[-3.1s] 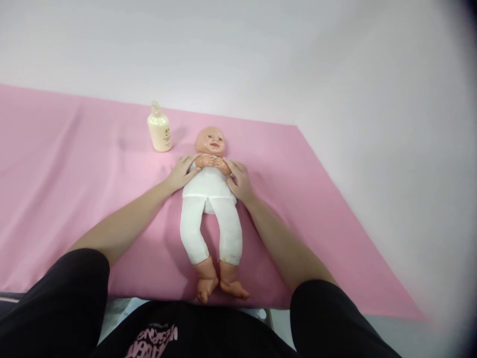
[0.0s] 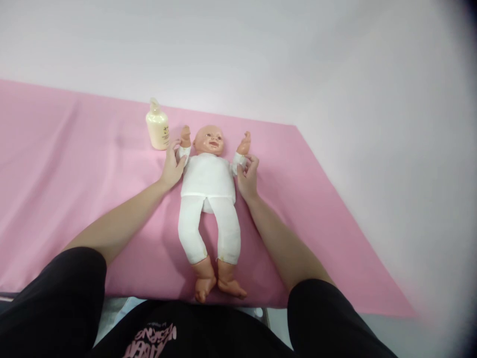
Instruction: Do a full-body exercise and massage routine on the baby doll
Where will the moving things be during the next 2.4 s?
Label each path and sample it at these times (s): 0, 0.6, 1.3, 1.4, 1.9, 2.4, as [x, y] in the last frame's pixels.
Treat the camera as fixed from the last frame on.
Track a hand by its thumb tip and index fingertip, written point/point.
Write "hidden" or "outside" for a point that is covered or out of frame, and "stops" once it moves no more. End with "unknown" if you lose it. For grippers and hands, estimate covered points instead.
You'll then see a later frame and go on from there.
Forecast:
left hand: [187, 155]/[181, 140] [185, 155]/[181, 146] [199, 172]/[198, 155] [194, 164]/[191, 144] [186, 158]/[186, 147] [191, 160]/[181, 139]
right hand: [239, 165]/[243, 153] [235, 166]/[241, 156] [229, 174]/[238, 153] [233, 169]/[244, 148] stops

